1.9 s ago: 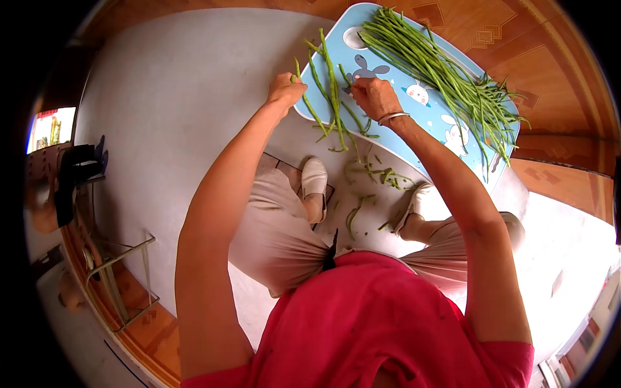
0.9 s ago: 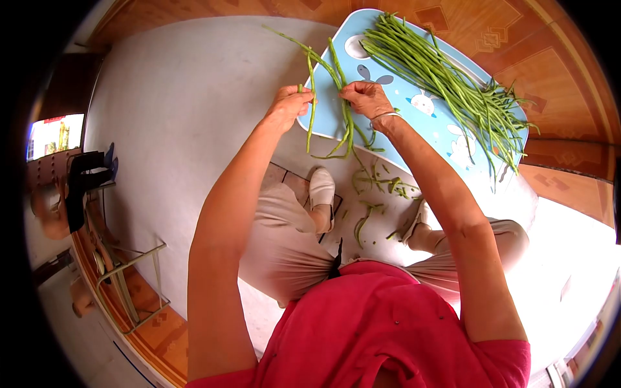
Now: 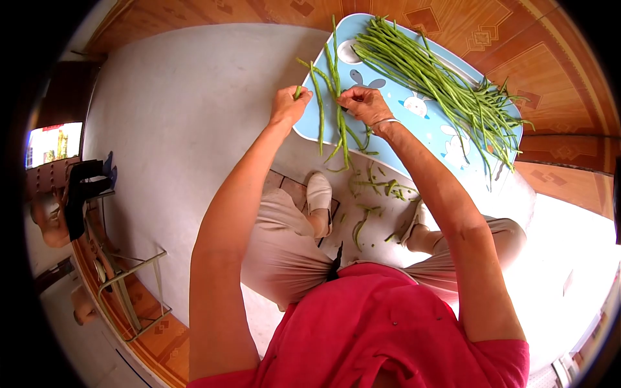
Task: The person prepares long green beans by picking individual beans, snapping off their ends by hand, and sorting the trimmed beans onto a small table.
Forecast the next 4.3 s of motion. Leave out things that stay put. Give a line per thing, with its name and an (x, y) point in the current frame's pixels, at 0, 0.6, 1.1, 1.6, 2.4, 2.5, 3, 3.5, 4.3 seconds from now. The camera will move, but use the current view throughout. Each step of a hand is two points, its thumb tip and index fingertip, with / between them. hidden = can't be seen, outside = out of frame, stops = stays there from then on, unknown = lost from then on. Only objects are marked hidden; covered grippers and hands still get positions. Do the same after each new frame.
long thick green bean: (339, 99) (339, 99) (341, 100) (340, 102) (368, 106) (366, 105) (368, 92) (373, 84) (349, 90)
short green bean piece: (298, 92) (312, 84) (311, 81) (306, 98) (306, 78) (325, 75) (315, 50) (224, 30) hidden
left hand: (312, 94)/(309, 93) (329, 89)/(326, 90) (328, 85)/(326, 85) (320, 101)/(316, 103) (328, 80)/(323, 84) (343, 76)/(340, 81) (337, 50)/(345, 51) (245, 16)/(258, 3) (146, 63)/(154, 60)
right hand: (338, 101)/(340, 102) (330, 110)/(333, 106) (332, 109)/(338, 108) (344, 101)/(352, 101) (358, 90)/(356, 96) (357, 92)/(355, 97) (374, 101)/(367, 113) (442, 157)/(434, 154) (480, 167)/(472, 165)

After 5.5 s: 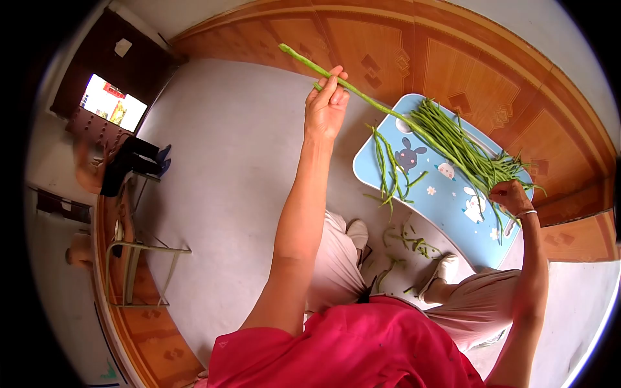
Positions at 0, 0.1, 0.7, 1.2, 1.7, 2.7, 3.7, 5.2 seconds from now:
long thick green bean: (390, 112) (393, 110) (455, 170) (465, 185) (447, 191) (454, 182) (414, 175) (424, 148)
short green bean piece: (317, 86) (319, 87) (441, 121) (454, 175) (452, 176) (417, 132) (392, 120) (356, 98)
left hand: (331, 77)/(339, 68) (333, 76)/(339, 67) (460, 128)/(464, 130) (471, 189)/(466, 187) (474, 182)/(470, 179) (439, 115)/(448, 122) (414, 124)/(427, 127) (369, 90)/(386, 98)
right hand: (493, 198)/(494, 195) (497, 194)/(499, 192) (503, 210)/(502, 202) (517, 179)/(516, 157) (488, 184)/(488, 171) (481, 180)/(476, 179) (450, 192)/(449, 194) (448, 202)/(449, 202)

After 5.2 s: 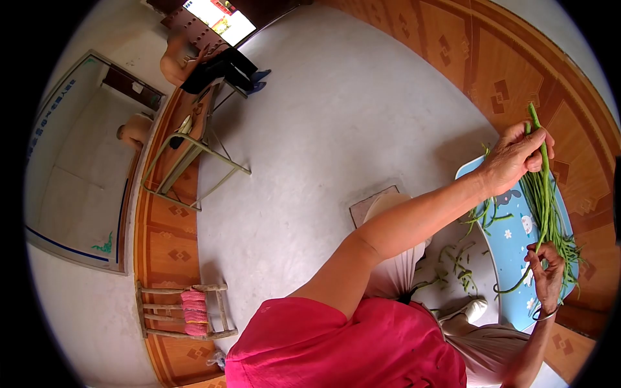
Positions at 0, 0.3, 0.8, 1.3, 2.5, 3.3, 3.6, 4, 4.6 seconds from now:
long thick green bean: (546, 199) (536, 176) (538, 179) (562, 202) (548, 206) (550, 206) (550, 208) stops
short green bean piece: (528, 128) (490, 91) hidden hidden hidden hidden hidden hidden hidden
left hand: (541, 129)/(548, 144) (502, 87)/(512, 100) (502, 110)/(507, 119) (530, 139)/(527, 141) (528, 161)/(526, 161) (539, 164)/(535, 162) (541, 169)/(536, 167) (538, 169)/(531, 168) (543, 160)/(538, 161)
right hand: (532, 253)/(532, 254) (541, 254)/(539, 252) (566, 250)/(566, 242) (580, 250)/(580, 244) (556, 262)/(559, 257) (558, 257)/(557, 259) (559, 254)/(558, 257) (556, 257)/(556, 260) (560, 263)/(559, 264)

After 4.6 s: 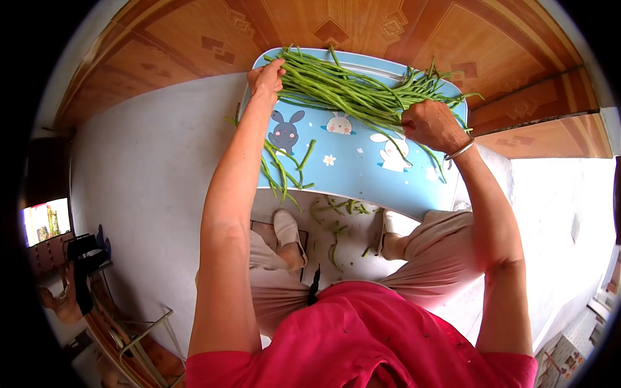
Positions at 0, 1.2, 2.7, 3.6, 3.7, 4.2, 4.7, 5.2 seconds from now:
short green bean piece: hidden (171, 111) hidden hidden (159, 196) (162, 194) (169, 187) (175, 179)
small bunch of thin bean scraps: (281, 168) (281, 168) (292, 143) (326, 176) (328, 181) (341, 208) (343, 204) (348, 199)
left hand: (284, 60)/(280, 67) (192, 90)/(196, 108) (121, 166)/(131, 175) (140, 171)/(150, 181) (140, 171)/(150, 180) (145, 166)/(153, 174) (152, 166)/(160, 174) (169, 164)/(181, 163)
right hand: (414, 125)/(415, 126) (342, 142)/(347, 139) (277, 155)/(275, 145) (329, 210)/(328, 204) (333, 214)/(331, 209) (344, 232)/(340, 226) (349, 226)/(346, 222) (358, 226)/(350, 208)

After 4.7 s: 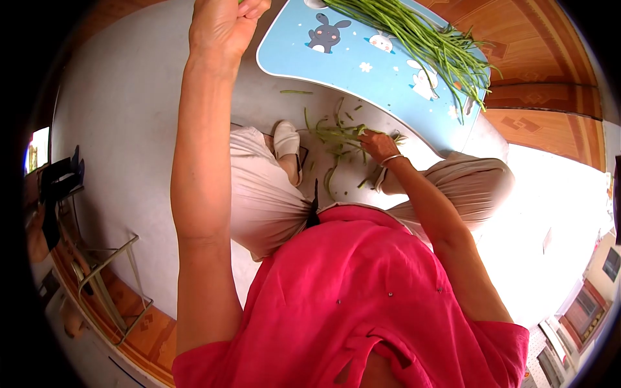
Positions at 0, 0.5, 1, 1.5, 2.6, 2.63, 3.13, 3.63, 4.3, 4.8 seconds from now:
short green bean piece: outside outside (331, 2) (480, 76) hidden hidden (593, 203) (483, 36) hidden hidden
small bunch of thin bean scraps: (344, 136) (359, 134) stops
left hand: outside outside outside (487, 109)/(505, 92) (531, 364)/(540, 328) (528, 367)/(540, 327) (591, 225)/(572, 242) (482, 34)/(490, 52) unknown
right hand: (362, 143)/(360, 138) (371, 146)/(367, 126) (369, 117)/(367, 110) (414, 115)/(418, 117) (376, 133)/(381, 133) (376, 133)/(381, 132) (381, 125)/(382, 125) (598, 172)/(588, 159) (603, 189)/(606, 235) (589, 248)/(569, 249)

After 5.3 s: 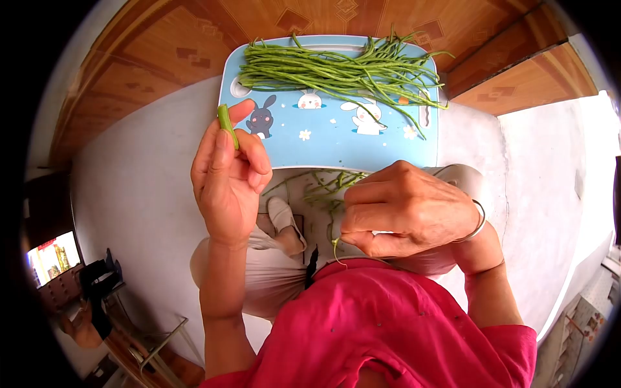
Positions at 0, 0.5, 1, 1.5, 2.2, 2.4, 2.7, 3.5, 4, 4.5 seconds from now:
short green bean piece: (227, 125) (250, 112) (337, 102) hidden hidden hidden (366, 109) (375, 137) (411, 117) (454, 261)
left hand: (220, 133)/(252, 106) (258, 114)/(261, 113) (347, 104)/(350, 101) (368, 113)/(370, 110) (367, 110)/(371, 106) (372, 112)/(377, 105) (369, 113)/(373, 111) (377, 143)/(386, 143) (408, 124)/(420, 128) (436, 261)/(477, 230)
right hand: (360, 232)/(367, 230) (380, 172)/(382, 171) (378, 121)/(382, 117) (383, 117)/(386, 115) (370, 167)/(359, 163) (375, 156)/(368, 157) (394, 141)/(395, 148) (441, 120)/(435, 125) (434, 35)/(431, 29) (426, 44)/(426, 32)

